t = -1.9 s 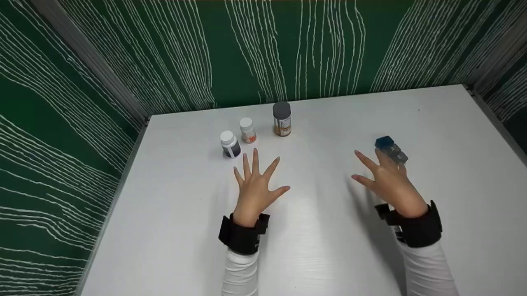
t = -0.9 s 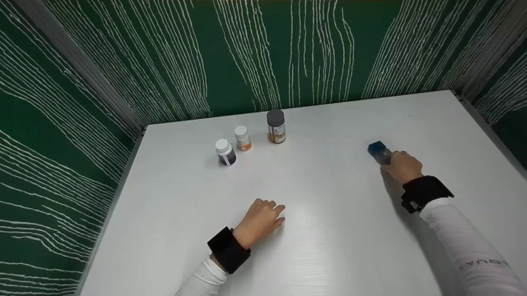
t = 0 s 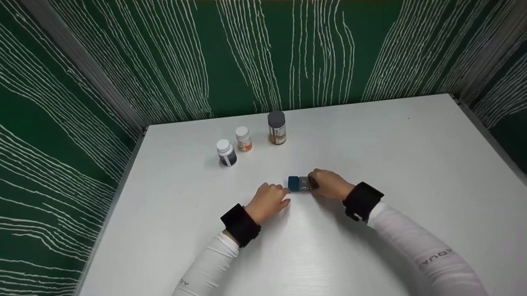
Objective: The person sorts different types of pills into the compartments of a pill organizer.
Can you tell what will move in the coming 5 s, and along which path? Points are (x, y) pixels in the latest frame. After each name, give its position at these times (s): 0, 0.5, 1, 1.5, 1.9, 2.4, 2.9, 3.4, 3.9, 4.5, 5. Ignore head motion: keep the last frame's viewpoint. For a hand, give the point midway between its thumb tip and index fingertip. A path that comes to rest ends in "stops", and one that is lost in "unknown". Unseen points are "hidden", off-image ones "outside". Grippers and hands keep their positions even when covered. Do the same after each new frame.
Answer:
large gray pill bottle with orange and white label: (278, 133) (278, 133) (278, 133) (278, 133) (278, 133) (278, 133) (277, 132) (281, 129) (306, 171) (306, 208) (306, 208)
gray bottle cap with orange inside: (276, 118) (276, 118) (276, 118) (276, 118) (276, 118) (276, 118) (276, 118) (280, 112) (309, 153) (308, 193) (308, 195)
left hand: (299, 196) (308, 184) (312, 186) (312, 186) (312, 186) (312, 187) (309, 187) (311, 186) (307, 183) (307, 205) (318, 199)
right hand: (321, 185) (324, 182) (321, 185) (320, 171) (322, 168) (307, 137) (288, 124) (289, 121) (316, 160) (315, 197) (325, 191)

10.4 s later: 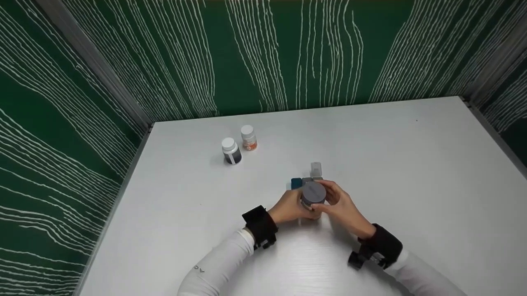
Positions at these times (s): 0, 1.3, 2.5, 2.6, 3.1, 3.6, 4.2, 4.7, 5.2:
large gray pill bottle with orange and white label: (311, 206) (311, 207) (312, 201) (312, 201) (313, 200) (324, 191) (352, 176) (346, 174) (336, 176)
gray bottle cap with orange inside: (314, 193) (313, 193) (385, 166) stops
left hand: (329, 200) (328, 200) (329, 202) (329, 202) (330, 200) (345, 191) (325, 183) (318, 188) (317, 189)
right hand: (326, 192) (324, 192) (393, 166) (392, 167) (363, 173) (336, 194) (360, 176) (356, 177) (351, 176)

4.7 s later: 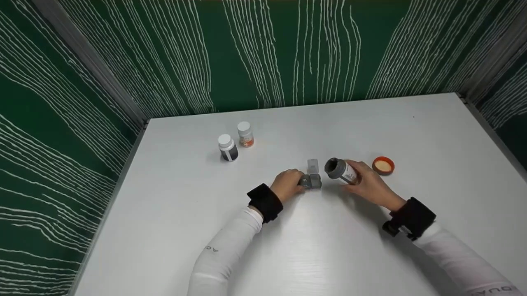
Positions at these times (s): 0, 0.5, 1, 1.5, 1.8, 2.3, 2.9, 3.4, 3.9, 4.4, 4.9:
large gray pill bottle with orange and white label: (343, 171) (333, 173) (328, 175) (326, 174) stops
right hand: (353, 174) (348, 173) (344, 169) (341, 166) stops

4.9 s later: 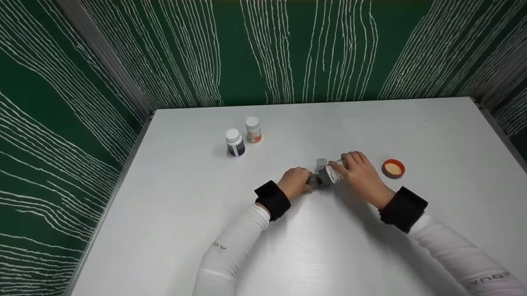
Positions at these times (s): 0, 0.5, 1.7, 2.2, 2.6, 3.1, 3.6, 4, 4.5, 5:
large gray pill bottle with orange and white label: (333, 173) (333, 174) (346, 170) (332, 189) (320, 194) stops
gray bottle cap with orange inside: (394, 169) (394, 169) (394, 169) (394, 169) (394, 169) (394, 169) (394, 169) (391, 168) (361, 159) (328, 179)
left hand: (321, 185) (321, 185) (322, 184) (323, 177) (314, 184) (327, 191) (333, 188) stops
right hand: (349, 165) (348, 165) (356, 172) (340, 188) (328, 192) (331, 189) (393, 166) (398, 167) (364, 157) (342, 179)

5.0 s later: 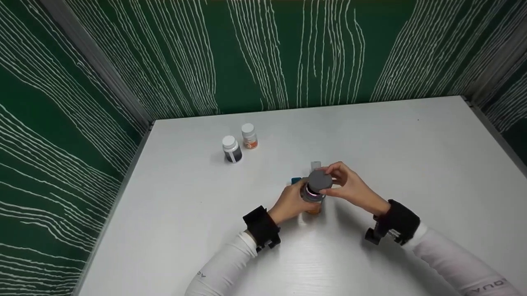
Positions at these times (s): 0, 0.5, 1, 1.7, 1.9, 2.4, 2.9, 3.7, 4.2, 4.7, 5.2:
right hand: (334, 181) (326, 184) stops

